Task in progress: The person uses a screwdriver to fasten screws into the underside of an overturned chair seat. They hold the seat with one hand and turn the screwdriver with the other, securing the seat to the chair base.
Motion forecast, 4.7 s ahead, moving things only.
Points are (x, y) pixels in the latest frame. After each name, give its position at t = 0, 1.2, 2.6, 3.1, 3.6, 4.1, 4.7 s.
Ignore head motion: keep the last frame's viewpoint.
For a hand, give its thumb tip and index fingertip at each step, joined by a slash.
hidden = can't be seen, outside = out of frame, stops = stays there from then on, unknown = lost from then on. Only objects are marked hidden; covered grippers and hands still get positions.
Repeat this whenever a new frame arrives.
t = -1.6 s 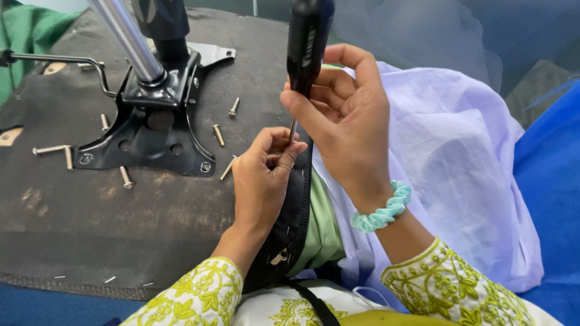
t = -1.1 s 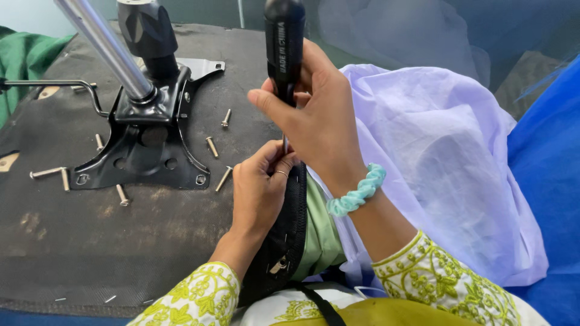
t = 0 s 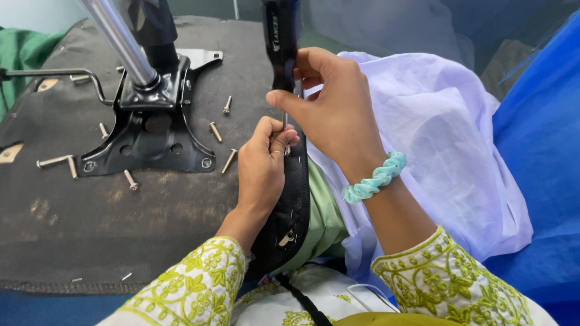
black-handled screwdriver: (283, 59) (295, 60) (261, 60) (285, 55) (311, 53) (313, 60) (310, 63)
silver screw: (287, 149) hidden hidden hidden hidden hidden (274, 146)
left hand: (291, 131)/(288, 135) (292, 133)/(295, 131) (286, 136)/(288, 121) (291, 134)/(289, 122) (299, 133)/(293, 123) (297, 135)/(293, 135) (281, 137)/(284, 129)
right hand: (276, 98)/(283, 72) (269, 93)/(281, 70) (269, 98)/(266, 70) (290, 90)/(287, 50) (287, 92)/(296, 62) (306, 99)/(304, 70) (290, 97)/(296, 64)

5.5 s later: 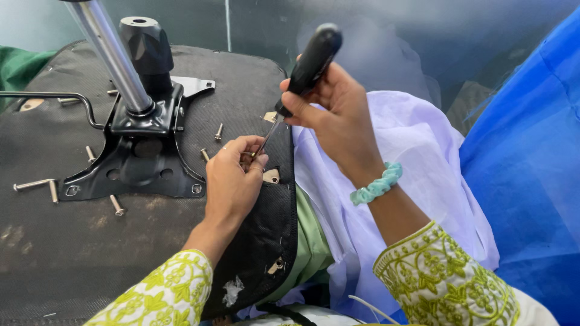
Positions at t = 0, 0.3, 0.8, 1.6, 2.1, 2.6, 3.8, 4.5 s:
black-handled screwdriver: (304, 77) (321, 42) (309, 48) (298, 52) (296, 43) (292, 42) (296, 40) (288, 23)
silver screw: (252, 159) hidden hidden hidden hidden hidden (235, 181) (235, 181)
silver screw: hidden (281, 114) (281, 114) (281, 114) (281, 114) (281, 114) (277, 125) (276, 121)
left hand: (262, 157)/(261, 141) (247, 160)/(256, 141) (287, 148)/(275, 113) (286, 154)/(277, 124) (284, 154)/(275, 120) (281, 152)/(268, 113) (281, 104)/(284, 109) (273, 105)/(279, 95)
right hand: (287, 96)/(293, 68) (305, 59)/(317, 36) (299, 69)/(305, 33) (283, 75)/(290, 40) (284, 69)/(286, 32) (277, 69)/(275, 36) (274, 32)/(296, 24) outside/(274, 32)

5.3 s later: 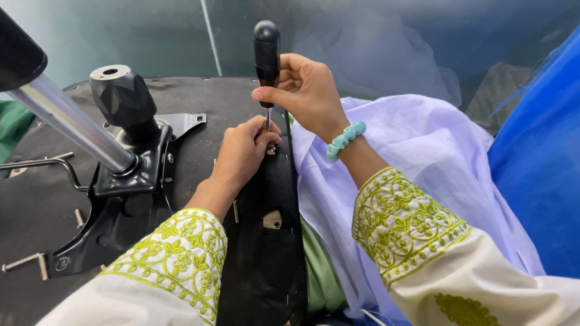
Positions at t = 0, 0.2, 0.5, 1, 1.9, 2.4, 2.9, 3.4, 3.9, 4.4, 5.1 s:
black-handled screwdriver: (267, 68) (274, 68) (269, 68) (270, 69) (272, 51) (264, 53) (257, 62) (274, 56) (269, 63) (275, 67) (276, 66)
silver screw: (270, 149) (271, 149) (270, 148) (270, 146) (274, 142) (277, 140) (272, 139) (272, 135) (271, 138) (276, 144) (275, 142)
left hand: (272, 130)/(275, 130) (274, 135)/(275, 132) (275, 134)/(280, 134) (274, 133)/(277, 137) (269, 128)/(271, 125) (279, 133)/(277, 130) (279, 140)/(275, 124) (278, 140)/(273, 131) (278, 143)/(275, 134) (275, 152)/(269, 122) (275, 148)/(274, 130)
right hand: (257, 93)/(260, 70) (264, 92)/(264, 74) (264, 91)/(261, 71) (255, 93)/(257, 58) (252, 48)/(259, 49) (253, 63)/(259, 65) (242, 68)/(246, 53) (258, 79)/(264, 64) (259, 94)/(260, 82) (266, 97)/(265, 84) (264, 97)/(267, 84)

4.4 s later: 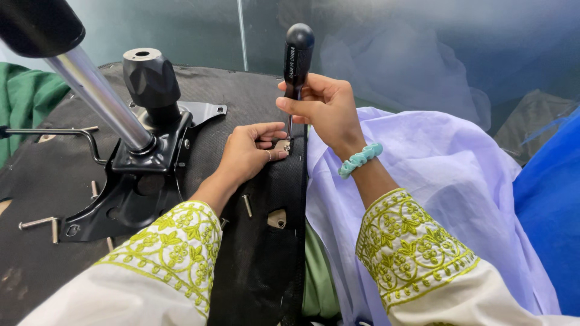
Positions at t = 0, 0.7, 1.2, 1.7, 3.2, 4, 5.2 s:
black-handled screwdriver: (295, 72) (297, 72) (297, 75) (304, 76) (292, 70) (278, 72) (286, 76)
left hand: (285, 154)/(283, 124) (286, 151)/(286, 133) (287, 143)/(286, 134) (288, 142)/(288, 133) (293, 141)/(287, 131) (292, 139)/(289, 131) (285, 134)/(282, 121)
right hand: (283, 101)/(284, 88) (282, 101)/(286, 87) (276, 103)/(290, 99) (280, 84)/(294, 75) (274, 96)/(287, 75) (272, 101)/(285, 65) (271, 91)/(277, 80)

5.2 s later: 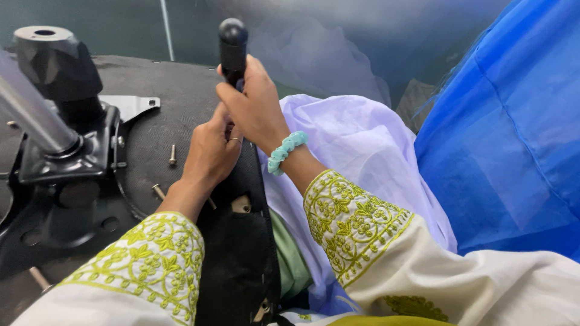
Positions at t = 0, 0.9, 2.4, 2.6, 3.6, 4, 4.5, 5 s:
black-handled screwdriver: (234, 63) (226, 65) (226, 66) (215, 60) (229, 56) (235, 54) (249, 61) (238, 63)
left hand: (240, 125)/(235, 112) (236, 125)/(234, 120) (236, 121)/(236, 113) (234, 120)/(229, 113) (233, 119)/(235, 110) (236, 121)/(237, 106) (241, 125)/(236, 124) (237, 119)/(239, 120)
right hand: (220, 80)/(225, 67) (216, 99)/(229, 77) (221, 90)/(215, 67) (212, 88)/(216, 58) (224, 80)/(234, 10) (227, 71)/(250, 19) (228, 65)/(248, 28) (218, 85)/(227, 63)

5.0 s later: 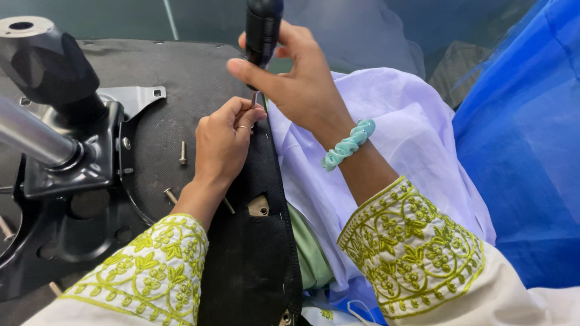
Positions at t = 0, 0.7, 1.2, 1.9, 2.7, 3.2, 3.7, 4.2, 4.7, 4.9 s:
black-handled screwdriver: (260, 43) (252, 44) (259, 45) (278, 48) (245, 34) (249, 36) (263, 40) (257, 43) (248, 34) (249, 37)
left hand: (255, 109)/(256, 110) (261, 109)/(254, 102) (262, 110)/(260, 104) (260, 112)/(258, 88) (252, 109)/(256, 104) (257, 111)/(250, 113) (258, 107)/(257, 104) (258, 114)/(255, 107) (255, 111)/(259, 105) (257, 111)/(258, 103)
right hand: (236, 72)/(246, 43) (241, 74)/(251, 56) (231, 82)/(248, 56) (240, 77)/(266, 28) (244, 71)/(249, 34) (244, 67)/(250, 30) (236, 60)/(251, 52) (230, 70)/(266, 54) (239, 69)/(246, 38) (229, 73)/(247, 52)

